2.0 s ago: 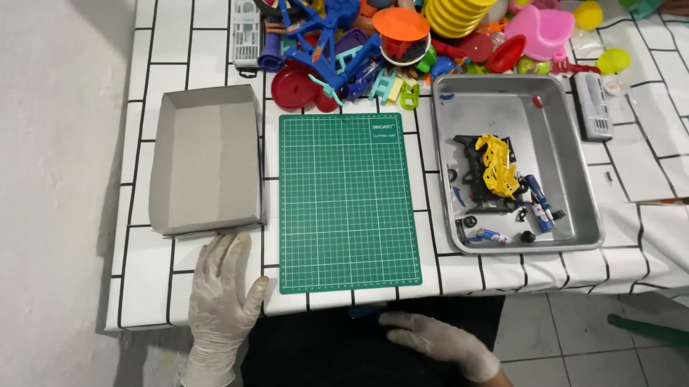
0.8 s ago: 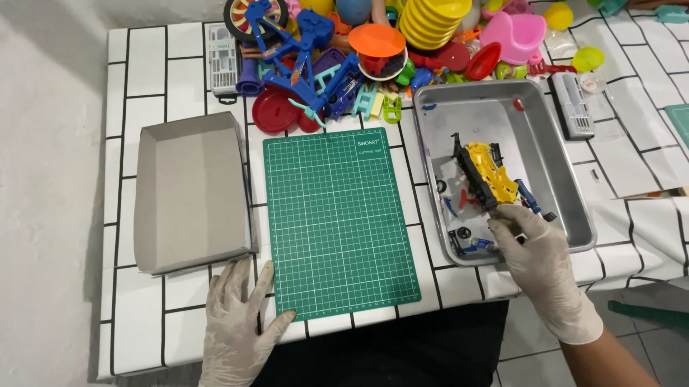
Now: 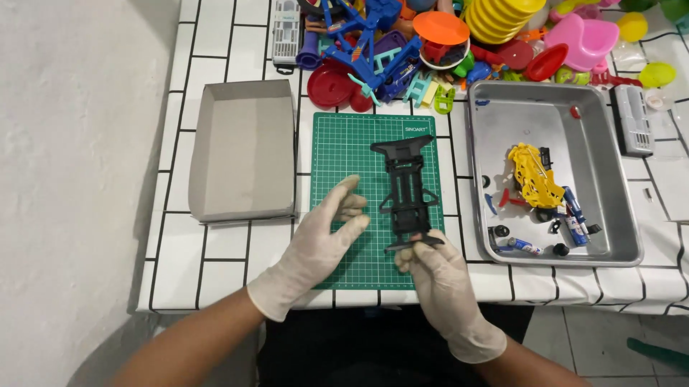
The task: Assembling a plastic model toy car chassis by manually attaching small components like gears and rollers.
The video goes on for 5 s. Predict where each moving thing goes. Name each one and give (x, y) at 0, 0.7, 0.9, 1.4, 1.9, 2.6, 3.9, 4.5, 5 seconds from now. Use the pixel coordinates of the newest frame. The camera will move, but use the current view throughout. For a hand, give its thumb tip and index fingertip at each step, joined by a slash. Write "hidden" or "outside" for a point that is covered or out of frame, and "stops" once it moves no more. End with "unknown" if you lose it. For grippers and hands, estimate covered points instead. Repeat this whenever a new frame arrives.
black toy car chassis: (407, 193) (379, 180) (376, 188) (374, 187) (375, 188) stops
yellow car body shell: (534, 176) (534, 176) (534, 176) (534, 176) (534, 176) (530, 174) (488, 129) stops
left hand: (367, 219)/(357, 179) (366, 181)/(368, 170) (363, 187)/(365, 179) (361, 182)/(349, 153) (374, 195)/(364, 146) (378, 199)/(370, 152) unknown
right hand: (417, 245)/(414, 244) (401, 239)/(405, 199) (387, 238)/(398, 181) (379, 235)/(381, 191) (375, 235)/(383, 186) (539, 208)/(541, 198) (498, 162)/(491, 141) (556, 179)/(543, 170) (545, 174)/(543, 177)

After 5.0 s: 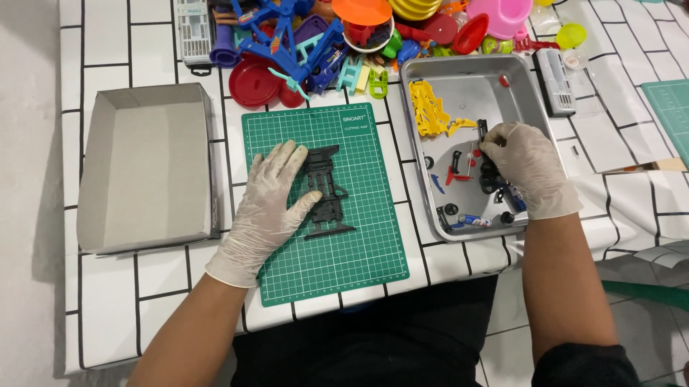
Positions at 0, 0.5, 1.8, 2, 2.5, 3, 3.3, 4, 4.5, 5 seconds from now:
small metal contact clip: hidden (430, 153) (317, 186) (316, 184) (321, 203) (321, 203) (319, 202) (318, 203) (318, 195) hidden
left hand: (318, 193)/(304, 150) (318, 187)/(316, 167) (312, 192)/(315, 188) (312, 188)/(317, 176) (315, 214)/(304, 145) (328, 235)/(307, 149) stops
right hand: (486, 146)/(485, 149) (433, 149)/(436, 149) (318, 191)/(321, 188) (316, 190)/(318, 190) (323, 205)/(319, 199) (321, 208)/(322, 202) (319, 208)/(321, 199) (320, 206)/(323, 200) (321, 197)/(318, 189) (315, 204)/(312, 193)

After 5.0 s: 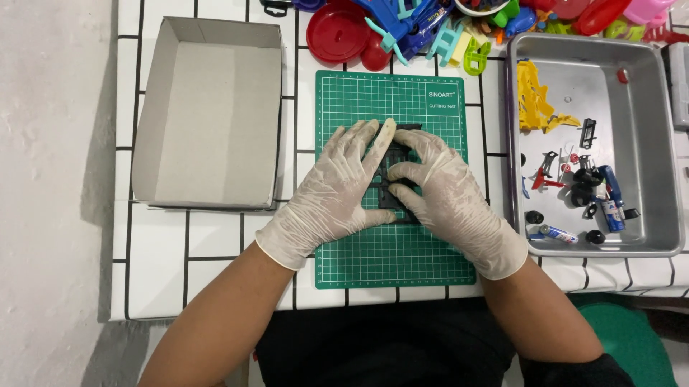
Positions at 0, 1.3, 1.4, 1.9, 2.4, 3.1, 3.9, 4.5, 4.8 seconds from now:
left hand: (397, 224)/(395, 122) (395, 224)/(394, 122) (397, 224)/(396, 121) (402, 223)/(398, 123) (399, 193)/(363, 99) (384, 169)/(374, 102) (385, 169)/(372, 98) (385, 165)/(373, 98) (383, 161)/(373, 97)
right hand: (389, 188)/(387, 175) (405, 205)/(404, 176) (399, 206)/(399, 175) (419, 207)/(427, 175) (630, 204)/(649, 172) (614, 206)/(607, 178) (594, 190)/(585, 180) (595, 169)/(582, 155) (621, 160)/(602, 155)

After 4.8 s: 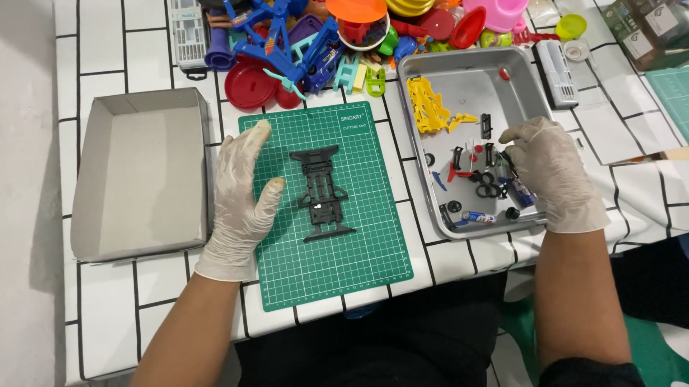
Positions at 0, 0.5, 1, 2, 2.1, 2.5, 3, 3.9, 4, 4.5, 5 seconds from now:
L-shaped metal contact strip: hidden hidden hidden (460, 145) (424, 163) (330, 179) (325, 191) (325, 189) (327, 190) (331, 201) (326, 199)
left hand: (279, 180)/(266, 130) (282, 179)/(271, 130) (282, 179)/(270, 130) (293, 180)/(282, 142) (297, 180)/(291, 150) (319, 191)/(326, 176) (324, 195)/(328, 197) (315, 189)/(319, 192) (316, 196)/(324, 192) (332, 238)/(312, 149) (330, 239)/(309, 151)
right hand: (517, 143)/(504, 142) (503, 154)/(496, 145) (501, 158)/(501, 149) (462, 143)/(459, 133) (429, 152)/(425, 155) (334, 182)/(334, 188) (325, 193)/(325, 196) (325, 193)/(327, 190) (330, 193)/(330, 191) (335, 203)/(336, 200) (326, 202)/(331, 198)

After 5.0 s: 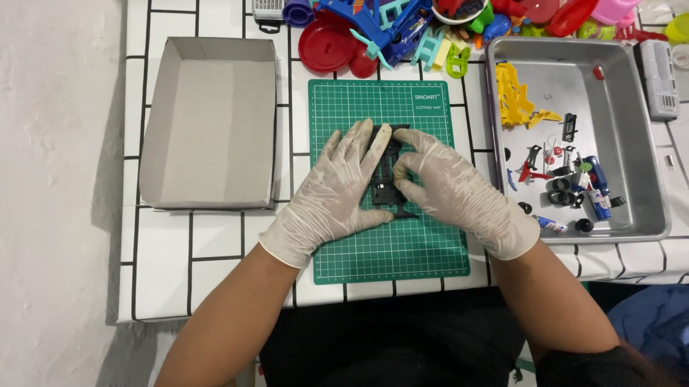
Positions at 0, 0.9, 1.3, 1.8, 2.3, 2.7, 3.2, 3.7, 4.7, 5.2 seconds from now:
L-shaped metal contact strip: (395, 181) (391, 183) (391, 184) (395, 186) (387, 195) stops
left hand: (391, 223)/(389, 127) (393, 225)/(388, 127) (393, 229)/(390, 129) (392, 230)/(391, 129) (392, 230)/(391, 130) (392, 229)/(391, 129) (392, 230)/(392, 129) (394, 231)/(393, 128) (382, 166)/(380, 115) (402, 198)/(364, 98)
right hand: (395, 184)/(400, 180) (393, 190)/(399, 184) (393, 193)/(399, 184) (397, 188)/(398, 182) (392, 196)/(394, 185) (400, 207)/(394, 179) (397, 209)/(392, 177) (407, 217)/(398, 168) (398, 232)/(404, 181) (471, 218)/(483, 236)

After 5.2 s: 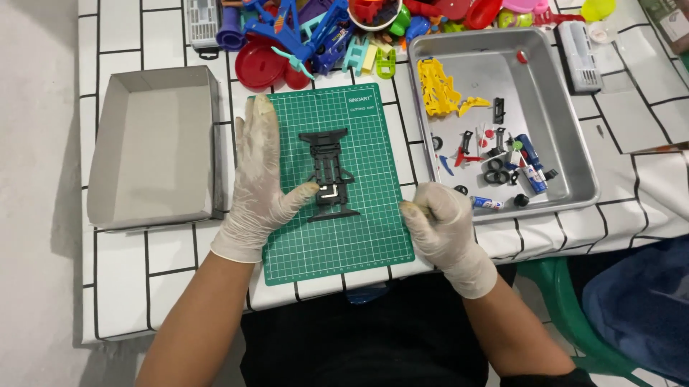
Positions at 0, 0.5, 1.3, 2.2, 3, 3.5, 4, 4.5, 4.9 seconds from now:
small white plastic piece: (516, 158) (516, 158) hidden hidden hidden (404, 159) (302, 151) (299, 152) (298, 143)
left hand: (323, 193)/(272, 106) (285, 169)/(265, 112) (286, 163)/(268, 107) (276, 162)/(257, 106) (273, 162)/(255, 106) (316, 176)/(306, 138) (312, 158)/(305, 142) (310, 154)/(306, 144) (295, 143)/(295, 136)
right hand: (400, 205)/(418, 222) (572, 181)/(573, 167) (519, 162)/(525, 161) (518, 155)/(520, 148) (511, 164)/(515, 153) (402, 165)/(407, 150) (316, 154)/(304, 144) (313, 155)/(302, 150) (305, 154)/(304, 140)

